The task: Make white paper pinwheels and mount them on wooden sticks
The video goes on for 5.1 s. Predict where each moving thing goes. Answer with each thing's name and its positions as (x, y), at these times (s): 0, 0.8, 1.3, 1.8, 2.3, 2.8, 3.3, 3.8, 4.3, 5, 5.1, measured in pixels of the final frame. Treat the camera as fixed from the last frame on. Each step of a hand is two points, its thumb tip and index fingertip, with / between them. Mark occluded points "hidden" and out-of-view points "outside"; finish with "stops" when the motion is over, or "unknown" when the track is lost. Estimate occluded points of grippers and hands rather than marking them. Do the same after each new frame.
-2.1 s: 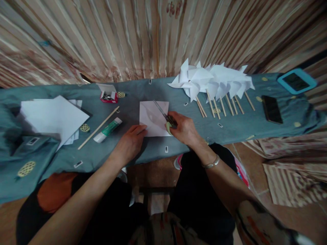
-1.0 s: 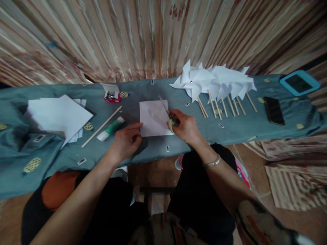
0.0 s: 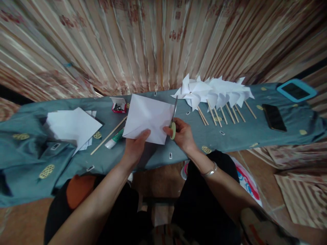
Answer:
creased white paper square: (149, 118) (124, 106) (131, 109) (132, 110) (132, 110) (130, 110) (130, 110) (133, 113) (132, 113) (136, 116) (136, 116)
green-handled scissors: (173, 121) (156, 143) (157, 142) stops
left hand: (150, 130)/(147, 123) (130, 116)/(125, 112) (135, 119)/(131, 115) (137, 120)/(132, 115) (136, 120)/(131, 115) (135, 120)/(130, 116) (135, 120)/(130, 116) (138, 121)/(133, 119) (137, 121)/(132, 118) (140, 124)/(137, 122) (140, 124)/(136, 122)
right hand: (161, 129)/(166, 123) (152, 156)/(155, 152) (152, 155)/(156, 151) (152, 154)/(156, 151) (152, 154)/(156, 151) (153, 155)/(155, 151) stops

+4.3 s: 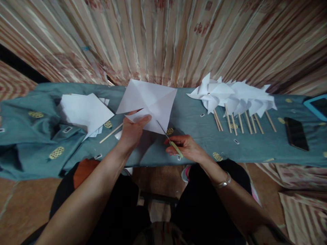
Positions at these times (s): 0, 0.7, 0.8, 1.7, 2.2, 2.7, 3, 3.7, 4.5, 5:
creased white paper square: (148, 105) (152, 109) (152, 109) (156, 110) (156, 111) (157, 111) (157, 111) (158, 112) (157, 112) (148, 105)
left hand: (153, 116)/(148, 112) (156, 119)/(151, 116) (155, 119)/(151, 116) (159, 121)/(152, 117) (159, 121)/(152, 115) (159, 122)/(153, 116) (160, 122)/(152, 114) (160, 123)/(153, 118) (160, 123)/(155, 119) (152, 115)/(144, 107)

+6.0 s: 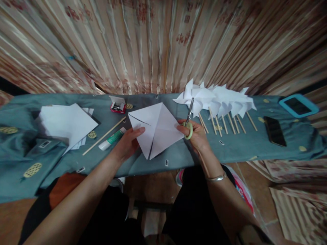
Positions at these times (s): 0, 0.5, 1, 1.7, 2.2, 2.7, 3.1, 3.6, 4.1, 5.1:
creased white paper square: (156, 129) (160, 109) (144, 121) (126, 102) (132, 104) (132, 105) (132, 105) (132, 106) (135, 108) (139, 111)
green-handled scissors: (188, 120) (190, 119) (173, 129) (164, 143) stops
left hand: (146, 129)/(148, 128) (148, 132)/(154, 129) (145, 130)/(142, 125) (135, 115)/(121, 99) (141, 119)/(133, 109) unknown
right hand: (176, 127)/(179, 124) (179, 120)/(181, 119) (160, 135)/(165, 130) (160, 155)/(159, 153) (156, 155)/(156, 155) (156, 157)/(157, 155) (155, 158)/(157, 155) (156, 157)/(157, 155) (156, 158)/(157, 153) (156, 155)/(158, 154)

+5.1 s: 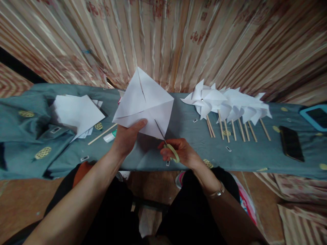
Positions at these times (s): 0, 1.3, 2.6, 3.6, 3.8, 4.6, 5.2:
creased white paper square: (146, 106) (149, 109) (150, 110) (152, 112) (152, 112) (151, 112) (138, 103)
green-handled scissors: (166, 141) (166, 142) (167, 142) (168, 142) (167, 142) (166, 142) (180, 138)
left hand: (149, 119)/(140, 107) (152, 122)/(146, 112) (154, 124)/(147, 112) (154, 125)/(149, 117) (155, 125)/(149, 116) (154, 123)/(147, 112) (143, 114)/(134, 99)
right hand: (158, 152)/(159, 152) (157, 153)/(160, 151) (157, 152)/(159, 152) (156, 151)/(158, 146) (156, 151)/(157, 146) (155, 151)/(157, 147) (176, 150)/(174, 148)

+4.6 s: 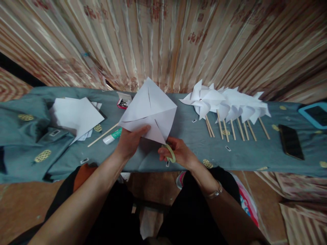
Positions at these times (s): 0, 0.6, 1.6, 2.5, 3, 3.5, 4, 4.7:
creased white paper square: (150, 113) (137, 104) (164, 131) (162, 116) (152, 121) (132, 102) (140, 107) (140, 107)
green-handled scissors: (166, 143) (178, 139) (191, 119) (190, 119) (179, 126) (161, 144) stops
left hand: (153, 124)/(146, 113) (142, 116)/(132, 101) (153, 128)/(153, 126) (163, 138)/(159, 124) (158, 132)/(153, 124) (142, 115)/(134, 106) (147, 119)/(139, 104) (147, 119)/(139, 105)
right hand: (154, 152)/(157, 147) (175, 150)/(173, 149) (180, 131)/(183, 123) (174, 123)/(180, 120) (165, 131)/(172, 128) (154, 155)/(157, 154) stops

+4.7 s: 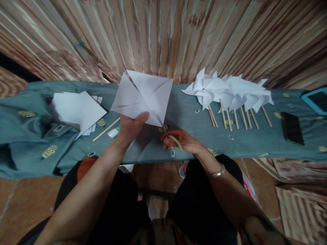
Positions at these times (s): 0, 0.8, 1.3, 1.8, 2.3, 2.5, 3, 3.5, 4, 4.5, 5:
creased white paper square: (144, 98) (141, 98) (143, 98) (143, 99) (143, 99) (142, 99) (142, 99) (141, 100) (146, 104) (146, 103) (151, 106)
left hand: (151, 110)/(142, 96) (150, 111)/(140, 96) (151, 112)/(142, 98) (150, 112)/(143, 100) (151, 112)/(143, 102) (150, 111)/(143, 103) (150, 111)/(143, 102) (151, 111)/(143, 101) (153, 115)/(147, 105) (152, 115)/(148, 104) (156, 118)/(151, 108)

